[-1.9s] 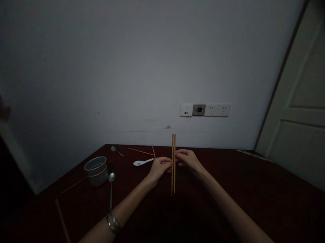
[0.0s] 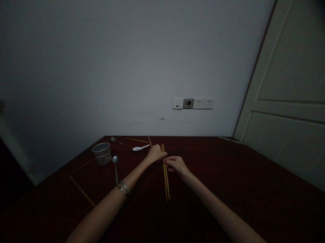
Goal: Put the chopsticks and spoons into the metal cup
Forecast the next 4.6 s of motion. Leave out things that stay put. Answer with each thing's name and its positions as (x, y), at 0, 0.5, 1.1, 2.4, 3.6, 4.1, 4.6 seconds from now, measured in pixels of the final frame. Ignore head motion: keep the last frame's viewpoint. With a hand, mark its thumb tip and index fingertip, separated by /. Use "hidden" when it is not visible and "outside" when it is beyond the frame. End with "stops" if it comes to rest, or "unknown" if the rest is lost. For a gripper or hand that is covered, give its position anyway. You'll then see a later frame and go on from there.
light wooden chopstick: (165, 173) (161, 179) (161, 185) (162, 182) stops
light wooden chopstick: (166, 172) (162, 178) (163, 183) stops
light wooden chopstick: (138, 140) (138, 140) (138, 140) (138, 140) (140, 144) (143, 134) (161, 137)
light wooden chopstick: (150, 142) (150, 142) (150, 142) (150, 142) (149, 141) (156, 141) (166, 138)
left hand: (165, 153)/(162, 157) (162, 162)/(160, 166) (164, 164)/(161, 163) (144, 135)/(143, 141) (137, 139)/(135, 140) (142, 129)/(141, 132) (159, 129)/(158, 132)
right hand: (164, 160)/(165, 161) (172, 160)/(172, 160) (172, 159)/(171, 158) (166, 144)/(166, 143) (149, 140)/(149, 139) (153, 136)/(153, 136) (164, 129)/(164, 130)

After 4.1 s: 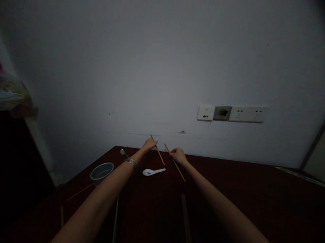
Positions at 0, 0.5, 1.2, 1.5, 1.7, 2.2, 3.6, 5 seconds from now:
light wooden chopstick: (157, 150) (184, 164) (210, 217) (209, 223) (209, 223) (208, 234) (205, 240) outside
light wooden chopstick: (175, 163) (193, 169) (216, 223) (213, 226) (212, 224) (213, 238) (209, 242) outside
left hand: (156, 143)/(155, 146) (182, 151)/(179, 156) (207, 187)/(198, 195) (207, 191)/(200, 198) (206, 193)/(200, 199) (206, 204)/(198, 210) (203, 190)/(192, 185) (175, 184)/(174, 197)
right hand: (171, 154)/(170, 154) (189, 153)/(188, 154) (207, 188)/(204, 185) (207, 192)/(204, 189) (206, 193)/(204, 190) (204, 203)/(203, 201) (201, 209)/(200, 209) (194, 224)/(197, 218)

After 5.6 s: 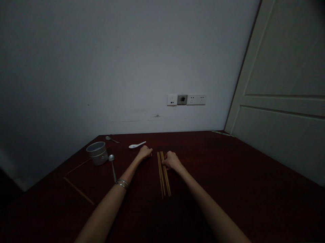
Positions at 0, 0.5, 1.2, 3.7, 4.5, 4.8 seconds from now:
brown wooden chopstick: (87, 160) (87, 160) (87, 160) (86, 150) (83, 118) (133, 125)
reddish-brown wooden chopstick: (79, 191) (79, 191) (79, 191) (74, 190) (133, 131) (147, 127)
left hand: (152, 150)/(152, 156) (152, 151)/(152, 156) (151, 149)/(152, 155) (89, 149)/(87, 151) (85, 112)/(84, 114) (134, 118)/(133, 119)
right hand: (162, 165)/(164, 161) (163, 164)/(164, 161) (164, 158)/(166, 158) (78, 194)/(80, 189) (134, 135)/(135, 137) (148, 131)/(149, 133)

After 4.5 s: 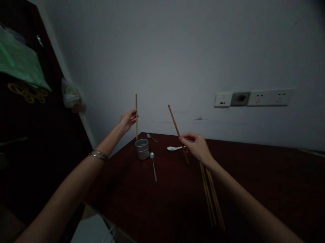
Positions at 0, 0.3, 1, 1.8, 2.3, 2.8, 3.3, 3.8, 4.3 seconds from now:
brown wooden chopstick: (137, 117) (179, 127) (201, 140) (215, 152) (221, 159) (224, 163) (224, 164) (226, 184) (225, 196)
reddish-brown wooden chopstick: (178, 134) (195, 131) (203, 139) (217, 151) (223, 158) (226, 162) (226, 164) (228, 184) (227, 197)
left hand: (137, 111)/(137, 113) (179, 120)/(178, 121) (202, 132)/(203, 132) (219, 144)/(217, 142) (226, 151)/(224, 148) (228, 151)/(225, 149) (229, 152)/(227, 150) (208, 146)/(207, 149) (199, 147)/(199, 150)
right hand: (180, 139)/(180, 140) (197, 136)/(196, 138) (203, 141)/(203, 142) (225, 137)/(223, 139) (224, 135)/(224, 136) (224, 138)/(225, 140) (222, 139)/(224, 141) (220, 156)/(223, 159) (215, 169)/(219, 169)

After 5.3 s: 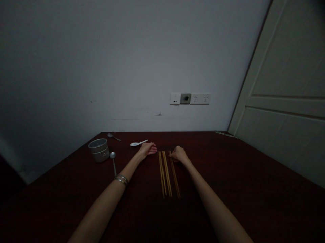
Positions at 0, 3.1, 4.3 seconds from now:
long metal spoon: (114, 165) (119, 155) (178, 151)
left hand: (155, 143)/(155, 146) (123, 157)/(126, 156) (171, 144)/(170, 143)
right hand: (170, 157)/(172, 156) (177, 139)/(175, 144) (175, 130)/(175, 128)

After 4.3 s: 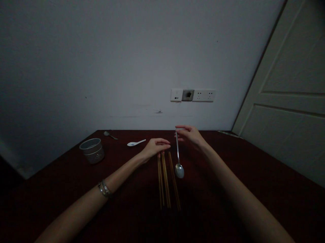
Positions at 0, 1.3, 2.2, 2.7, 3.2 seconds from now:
long metal spoon: (178, 155) (182, 171) stops
left hand: (170, 147)/(170, 145) (150, 144)/(149, 147) stops
right hand: (176, 131)/(176, 129) (175, 150)/(176, 149) (174, 155)/(175, 153) stops

